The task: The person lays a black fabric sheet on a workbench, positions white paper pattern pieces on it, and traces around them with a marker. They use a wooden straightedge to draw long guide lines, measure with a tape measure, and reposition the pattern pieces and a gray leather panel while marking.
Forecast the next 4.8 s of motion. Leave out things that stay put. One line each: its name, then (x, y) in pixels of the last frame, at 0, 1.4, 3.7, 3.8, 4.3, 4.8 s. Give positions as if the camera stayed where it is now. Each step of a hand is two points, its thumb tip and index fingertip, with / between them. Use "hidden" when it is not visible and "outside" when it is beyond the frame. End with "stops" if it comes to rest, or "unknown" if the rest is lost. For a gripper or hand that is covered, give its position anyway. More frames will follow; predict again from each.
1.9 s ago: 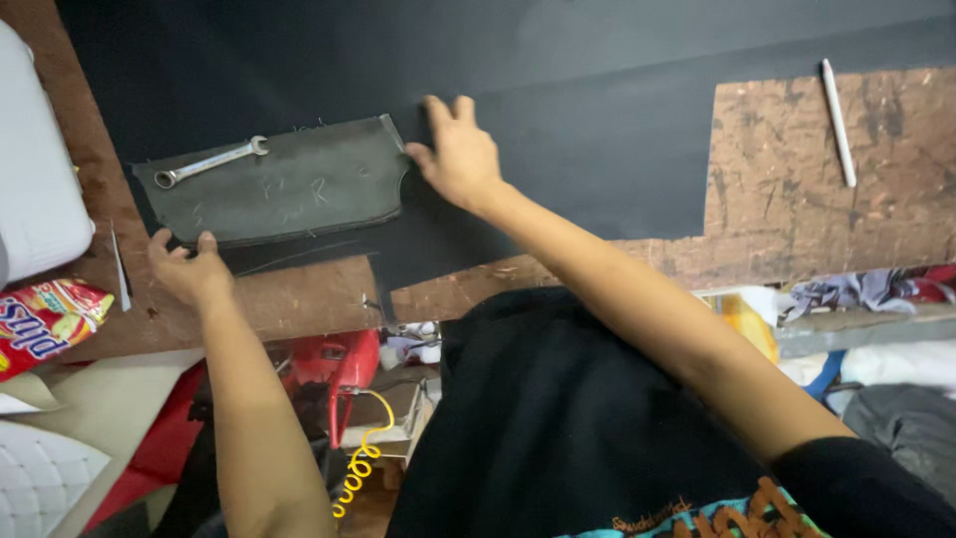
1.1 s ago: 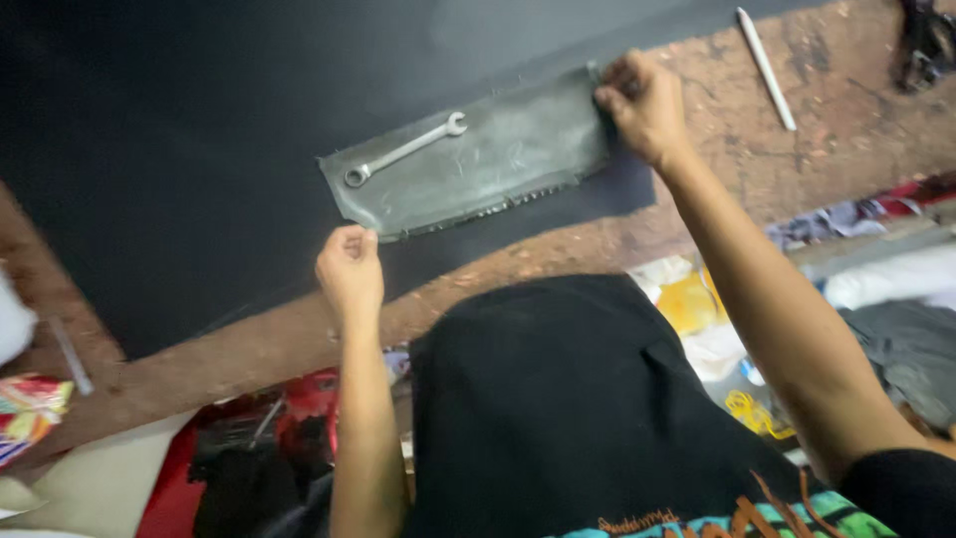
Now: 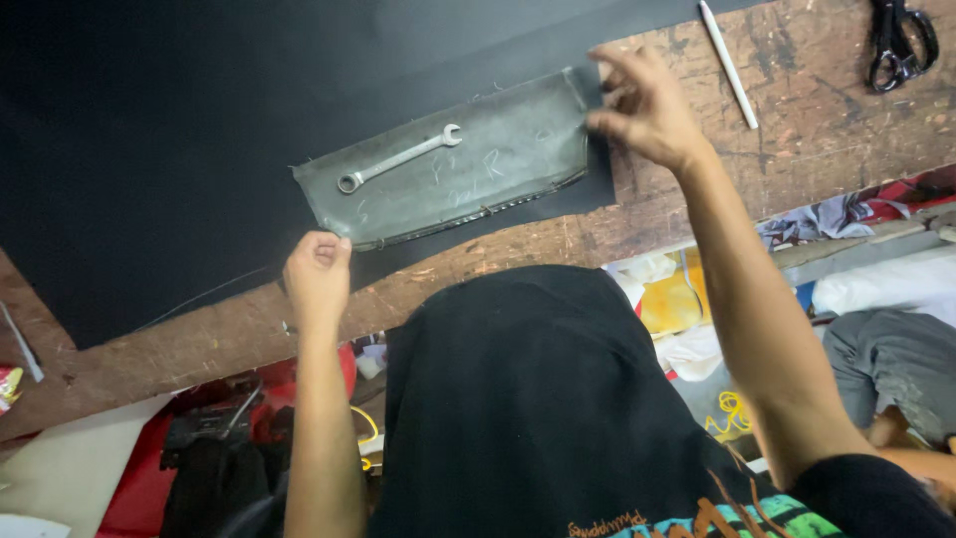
wooden straightedge: hidden hidden outside outside (574, 129) (571, 130)
left hand: (345, 240)/(337, 244) (352, 243)/(295, 163) (483, 183)/(484, 154) (479, 159)/(484, 130) (540, 50)/outside (518, 36)/(544, 3)
right hand: (585, 124)/(590, 62) (570, 164)/(559, 69) outside (686, 129)/(681, 78) (580, 284)/(599, 242) (568, 296)/(603, 243)

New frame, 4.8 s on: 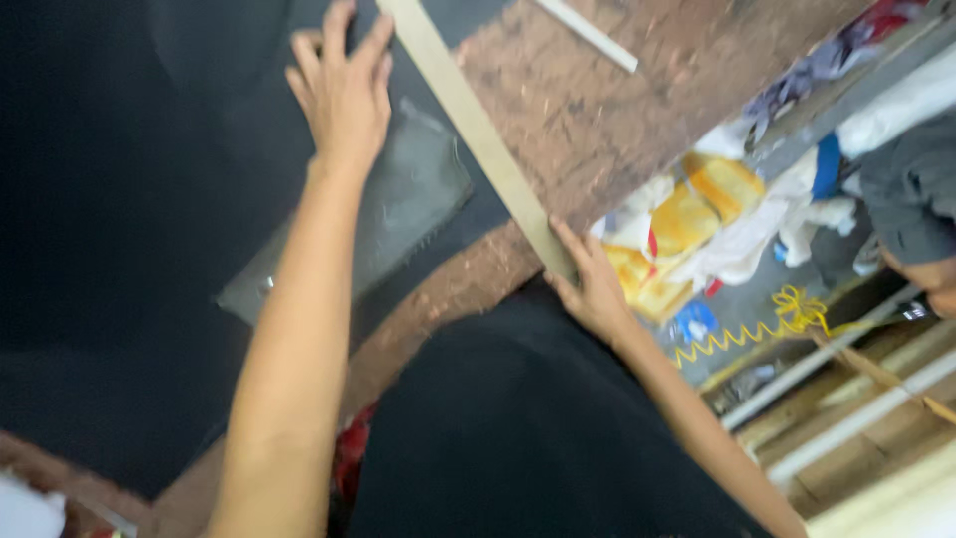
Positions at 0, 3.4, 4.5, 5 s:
wooden straightedge: (475, 129) (503, 112) (435, 282) (430, 281)
white marking pencil: (583, 28) (655, 195) (515, 162) (513, 164)
left hand: (383, 66)/(390, 25) (341, 54)/(311, 25) (357, 381)/(318, 369) (346, 379)/(311, 371)
right hand: (548, 280)/(558, 218) (633, 253)/(652, 207) (548, 205)/(544, 165) (547, 206)/(545, 171)

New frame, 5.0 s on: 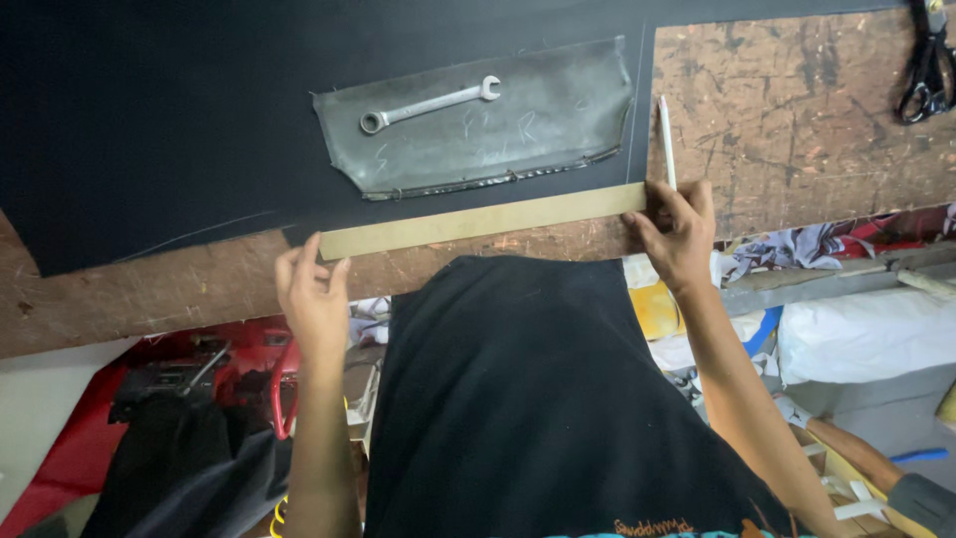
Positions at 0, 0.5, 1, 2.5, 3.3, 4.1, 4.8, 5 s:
white marking pencil: (668, 152) (694, 148) (679, 93) (668, 145) (651, 85) (667, 92) (444, 195) (368, 211)
left hand: (348, 265)/(320, 236) (334, 264)/(310, 237) (341, 196)/(319, 185) (345, 270)/(325, 232) (354, 187)/(344, 191) (342, 203)/(331, 196) (334, 245)/(298, 240) (338, 240)/(301, 234)
right hand: (628, 217)/(649, 185) (664, 197)/(673, 175) (644, 144)/(649, 130) (638, 216)/(654, 172) (613, 138)/(624, 133) (636, 147)/(644, 142) (509, 216)/(475, 182) (422, 210)/(375, 194)

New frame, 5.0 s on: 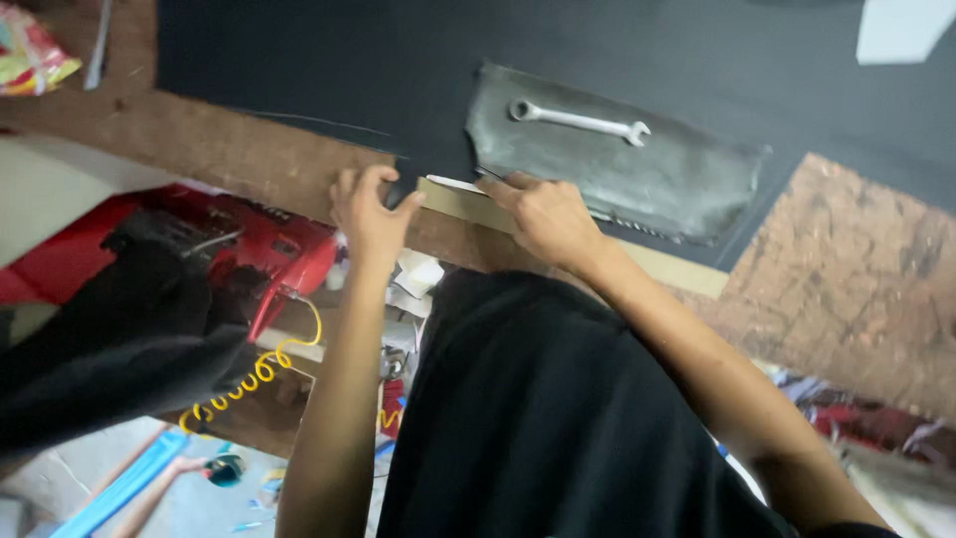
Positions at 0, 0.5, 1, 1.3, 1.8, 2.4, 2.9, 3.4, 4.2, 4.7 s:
wooden straightedge: (565, 233) (565, 233) (565, 233) (559, 240) (552, 236) (552, 236) (552, 236) (555, 236) (414, 173) (432, 156)
white marking pencil: (471, 188) (598, 226) (807, 303) (772, 270) (628, 240) (562, 215) (787, 290) (722, 241) (524, 277) (456, 294)
left hand: (420, 199)/(393, 177) (417, 201)/(389, 179) (406, 208)/(381, 184) (432, 216)/(411, 185) (517, 243)/(472, 210) (527, 238)/(472, 204) (524, 240)/(469, 208) (476, 219)/(431, 190) (327, 59)/(302, 4) (470, 40)/outside
right hand: (518, 212)/(484, 177) (662, 248)/(613, 217) (850, 338)/(823, 305) (751, 328)/(749, 285) (668, 299)/(654, 251) (613, 230)/(579, 210) (834, 304)/(794, 283) (711, 301)/(721, 270) (514, 320)/(514, 314) (405, 313)/(418, 306)

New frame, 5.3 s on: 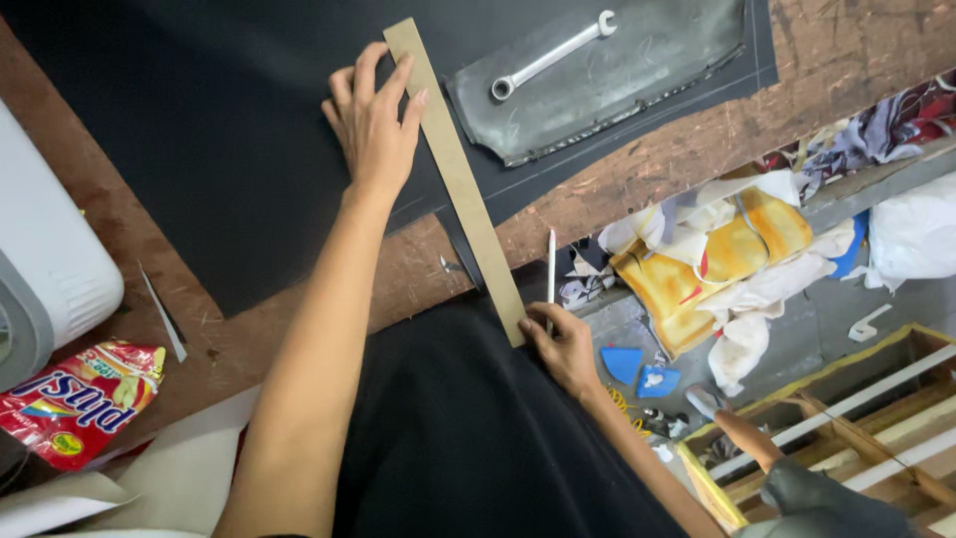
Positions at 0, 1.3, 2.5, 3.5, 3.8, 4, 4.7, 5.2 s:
wooden straightedge: (456, 182) (457, 186) (447, 176) (454, 184) (454, 184) (454, 184) (437, 218) (575, 65)
white marking pencil: (551, 278) (545, 275) (528, 253) (437, 82) (470, 156) (528, 279) (565, 245) outside
left hand: (427, 97)/(411, 59) (449, 179)/(399, 66) (448, 182)/(398, 67) (449, 183)/(401, 67) (451, 181)/(399, 66) (450, 181)/(401, 66) (418, 233)/(382, 143) (430, 116)/(419, 66)
right hand: (524, 323)/(530, 309) (530, 321)/(530, 308) (508, 305)/(511, 271) (472, 154)/(453, 92) (511, 216)/(485, 161) (570, 326)/(545, 279) (566, 311)/(568, 280) (729, 74)/(739, 15)

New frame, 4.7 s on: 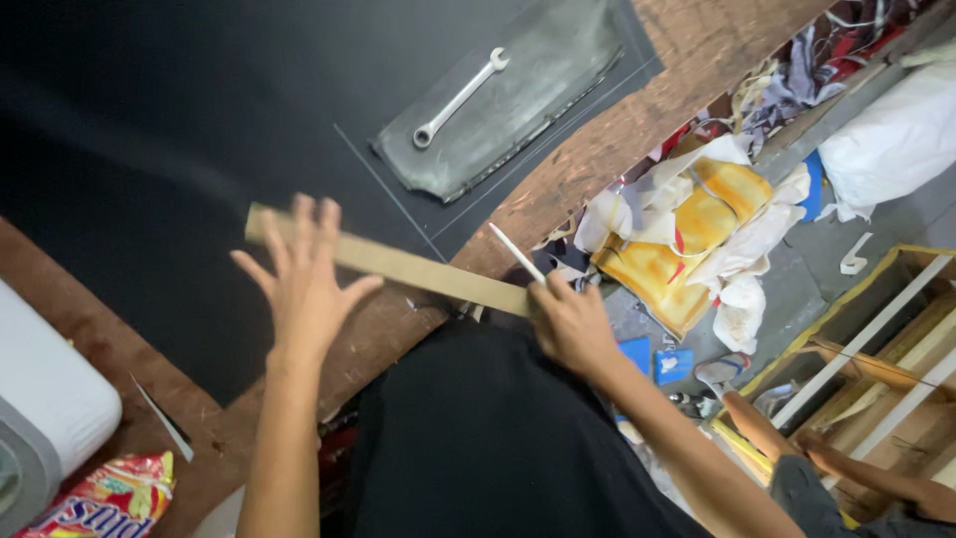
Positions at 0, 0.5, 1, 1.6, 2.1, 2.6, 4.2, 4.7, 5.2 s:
gray leather panel: (500, 102) (500, 102) (500, 102) (500, 102) (500, 102) (497, 98) outside outside outside
silver combination wrench: (460, 99) (460, 99) (460, 99) (460, 99) (460, 99) (459, 95) hidden outside outside
wooden straightedge: (396, 265) (482, 97) outside outside outside outside stops
white marking pencil: (523, 259) outside outside outside outside outside hidden (641, 69) (653, 22)
left hand: (382, 282)/(327, 210) (364, 175)/(343, 134) (342, 134)/(314, 97) (346, 152)/(321, 121) (338, 153)/(307, 121) (377, 177)/(359, 172) unknown
right hand: (541, 320)/(534, 291) (617, 73)/(607, 24) outside outside outside outside outside (634, 108)/(632, 100) (643, 49)/(634, 36)

